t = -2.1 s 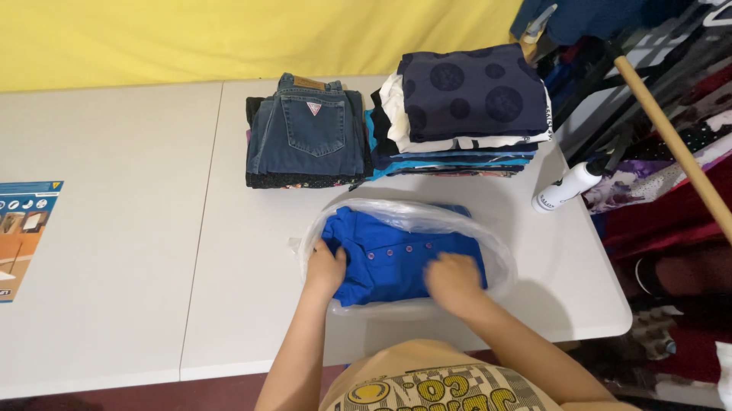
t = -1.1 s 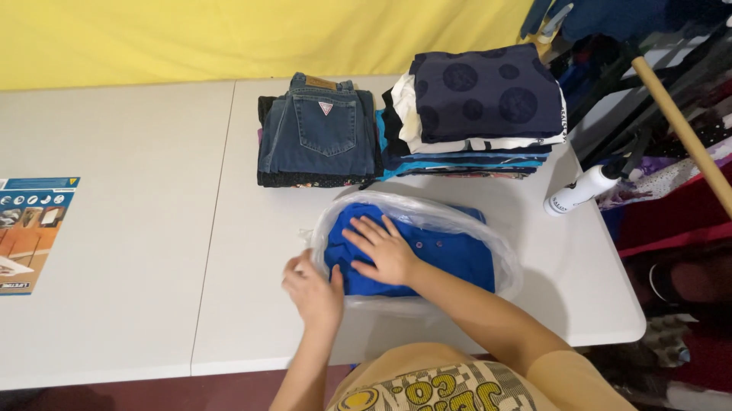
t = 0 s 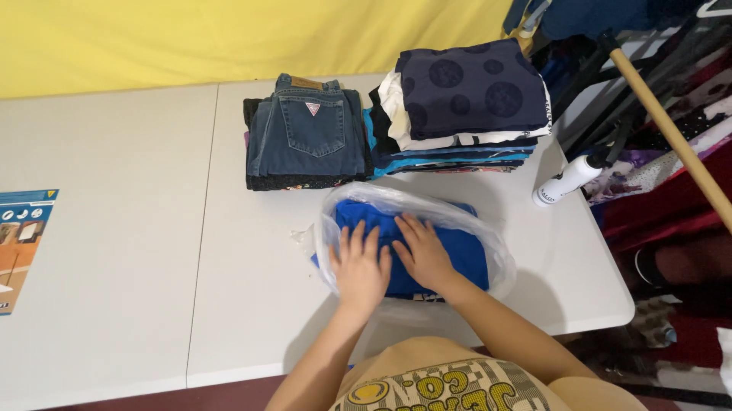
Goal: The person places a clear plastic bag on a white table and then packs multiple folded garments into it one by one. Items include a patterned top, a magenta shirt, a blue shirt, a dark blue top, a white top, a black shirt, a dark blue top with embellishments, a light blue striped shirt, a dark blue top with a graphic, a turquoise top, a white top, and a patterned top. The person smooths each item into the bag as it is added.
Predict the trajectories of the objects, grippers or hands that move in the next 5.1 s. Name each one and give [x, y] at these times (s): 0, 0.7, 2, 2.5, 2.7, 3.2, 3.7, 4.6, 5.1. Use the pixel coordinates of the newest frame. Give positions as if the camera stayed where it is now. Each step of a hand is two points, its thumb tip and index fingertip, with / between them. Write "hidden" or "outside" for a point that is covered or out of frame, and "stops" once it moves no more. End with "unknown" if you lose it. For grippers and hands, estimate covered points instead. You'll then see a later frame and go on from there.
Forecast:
clear plastic bag: [412, 249] [412, 249] [410, 238] [423, 236] [423, 236] [423, 236] [423, 236] [404, 229] [401, 234]
bright blue buttoned shirt: [412, 249] [410, 242] [445, 213] [445, 213] [445, 213] [445, 213] hidden hidden hidden
navy top with large dots: [471, 90] [471, 90] [469, 93] [425, 135] [421, 190] [407, 242] [408, 236] [410, 235] [409, 242]
left hand: [385, 251]/[379, 230] [384, 241]/[360, 213] [392, 216]/[395, 208] [364, 199]/[389, 198] [315, 210]/[344, 209] [369, 245]/[354, 224] [366, 229]/[336, 202] [449, 256]/[443, 231] [396, 205]/[400, 194]
right hand: [393, 246]/[394, 219] [425, 233]/[425, 209] [508, 70]/[508, 75] [476, 87]/[479, 80] [481, 159]/[479, 147] [455, 264]/[454, 241] [465, 197]/[462, 203] [486, 167]/[473, 172] [452, 207]/[454, 202]

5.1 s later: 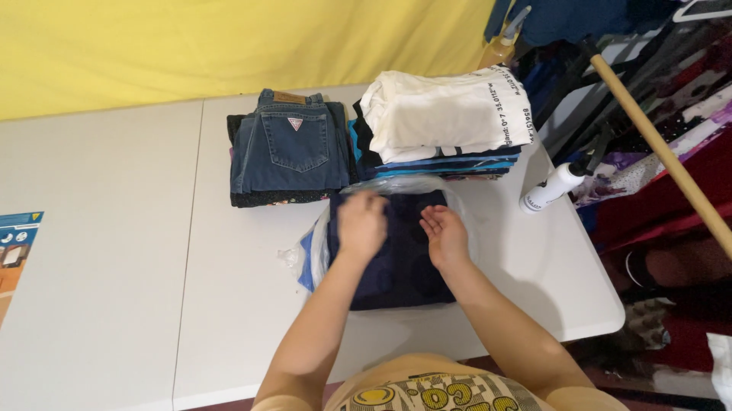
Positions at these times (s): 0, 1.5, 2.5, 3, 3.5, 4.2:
clear plastic bag: [387, 243] [391, 247] [395, 245] stops
left hand: [380, 214]/[384, 203] [327, 270]/[302, 254] [314, 265]/[299, 239] [304, 270]/[294, 245] [316, 278]/[298, 248] [317, 219]/[313, 214]
right hand: [437, 214]/[438, 209] [348, 262]/[345, 224] [448, 270]/[461, 250] [491, 275]/[507, 256] [489, 270]/[494, 262] [401, 225]/[411, 206]

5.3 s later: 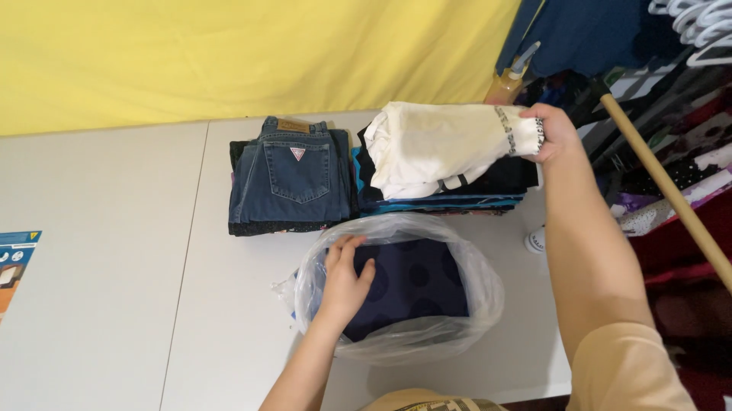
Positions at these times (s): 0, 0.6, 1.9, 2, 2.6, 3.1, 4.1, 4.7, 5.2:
clear plastic bag: [398, 288] [398, 288] [398, 288] [398, 288] [392, 334] [389, 327] [393, 293] [398, 283] [400, 279]
white top with black lettering: [448, 144] [453, 156] [399, 268] [400, 269] [396, 265] [395, 266] [404, 271] [393, 264] [397, 265]
left hand: [374, 264]/[365, 238] [353, 208]/[407, 217] [338, 279]/[325, 240] [337, 280]/[323, 246] [322, 295]/[319, 297] [319, 292]/[316, 299] [327, 239]/[327, 244] [317, 259]/[307, 229] [454, 279]/[458, 240]
right hand: [518, 112]/[515, 114] [516, 126]/[500, 104] [463, 284]/[470, 245] [463, 281]/[472, 244] [476, 369]/[457, 293] [447, 314]/[435, 297] [340, 284]/[336, 265] [382, 235]/[380, 222] [453, 252]/[463, 256]

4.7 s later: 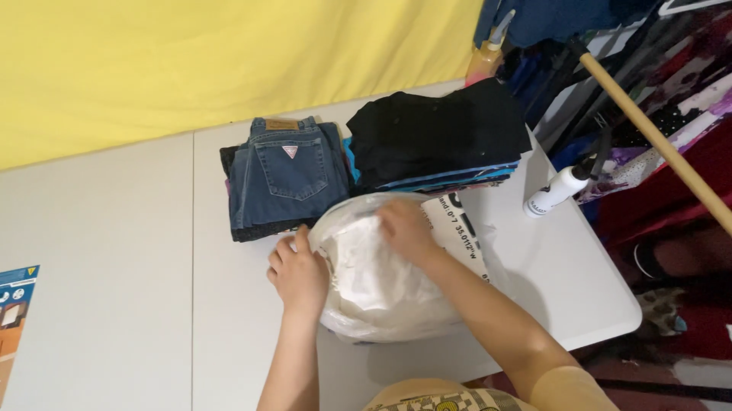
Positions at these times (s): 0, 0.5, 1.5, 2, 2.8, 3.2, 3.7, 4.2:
white top with black lettering: [395, 253] [400, 254] [397, 265] [396, 271] [396, 271] [396, 271] hidden hidden
black button-up shirt: [438, 134] [438, 134] [426, 132] [428, 134] [478, 127] [491, 209] [407, 263] [414, 260]
left hand: [319, 258]/[305, 229] [457, 260]/[456, 221] [395, 252]/[384, 231] [351, 263]/[342, 243] [391, 226]/[427, 213] [373, 262]/[377, 237] [340, 264]/[316, 236] [334, 237]/[314, 225]
right hand: [381, 226]/[377, 214] [453, 234]/[464, 238] [491, 124]/[516, 121] [484, 102]/[492, 109] [570, 87]/[577, 88] [607, 181]/[576, 145] [487, 270]/[493, 247] [361, 314]/[338, 262]

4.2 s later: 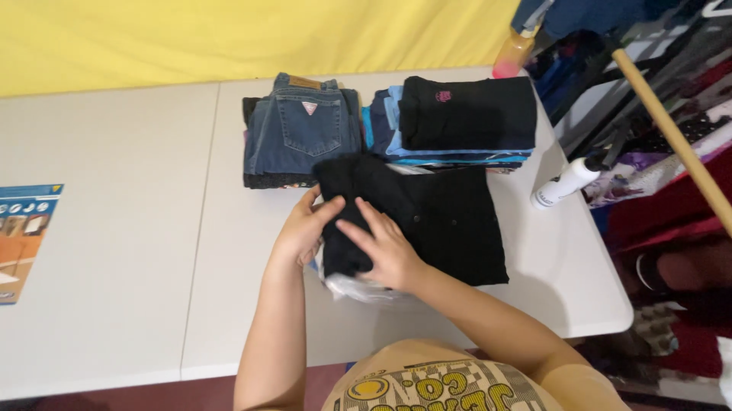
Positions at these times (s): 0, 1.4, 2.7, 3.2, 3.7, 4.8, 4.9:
clear plastic bag: [360, 288] [375, 276] [367, 248] [375, 249] [396, 235] [409, 230] [412, 231]
black button-up shirt: [414, 224] [412, 223] [428, 234] [423, 235] [423, 235] [412, 240] [412, 240]
left hand: [340, 197]/[322, 186] [320, 220]/[313, 213] [324, 194]/[330, 193] [351, 232]/[340, 194] [331, 223]/[336, 202] [472, 244]/[467, 211] [474, 242]/[468, 208]
right hand: [356, 275]/[340, 221] [364, 197]/[361, 170] [333, 224]/[332, 216] [361, 199]/[363, 193] [437, 183]/[448, 174] [516, 199]/[511, 200] [513, 210]/[510, 210]

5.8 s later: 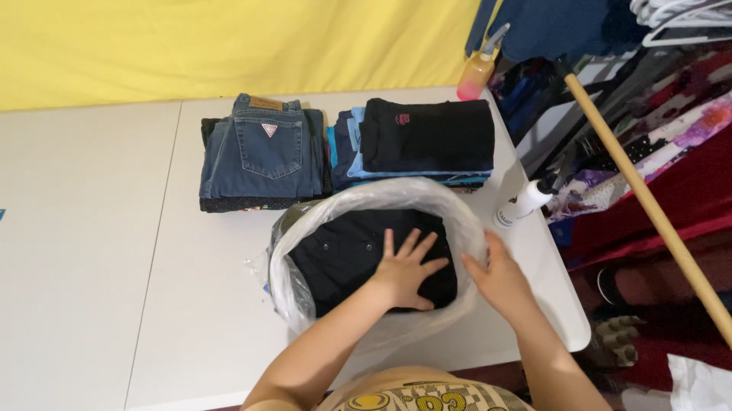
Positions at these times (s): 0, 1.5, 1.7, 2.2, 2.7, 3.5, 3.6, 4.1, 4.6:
clear plastic bag: [377, 263] [373, 260] [373, 260] [373, 260] [373, 260] [369, 250] [372, 255] stops
black top with pink logo: [427, 136] [430, 64] [413, 73] [395, 215] [378, 245] [374, 247] [372, 250] [373, 259] [373, 259]
dark navy embellished top: hidden [432, 138] [432, 138] [432, 138] [432, 138] [432, 138] [432, 138] [437, 141] [424, 116]
left hand: [427, 308]/[443, 263] [356, 182]/[352, 167] [311, 171]/[369, 181] [330, 236]/[330, 218] [332, 258]/[303, 220] [343, 272]/[313, 236] [343, 285]/[315, 242] [338, 267]/[316, 246] [357, 243]/[361, 230]
right hand: [463, 254]/[486, 235] [459, 15]/[452, 10] [464, 10]/[452, 6] [457, 192]/[457, 167] [437, 247]/[455, 216] [446, 213]/[448, 196] [460, 196]/[461, 186] [490, 144]/[506, 147] [484, 84]/[476, 81]

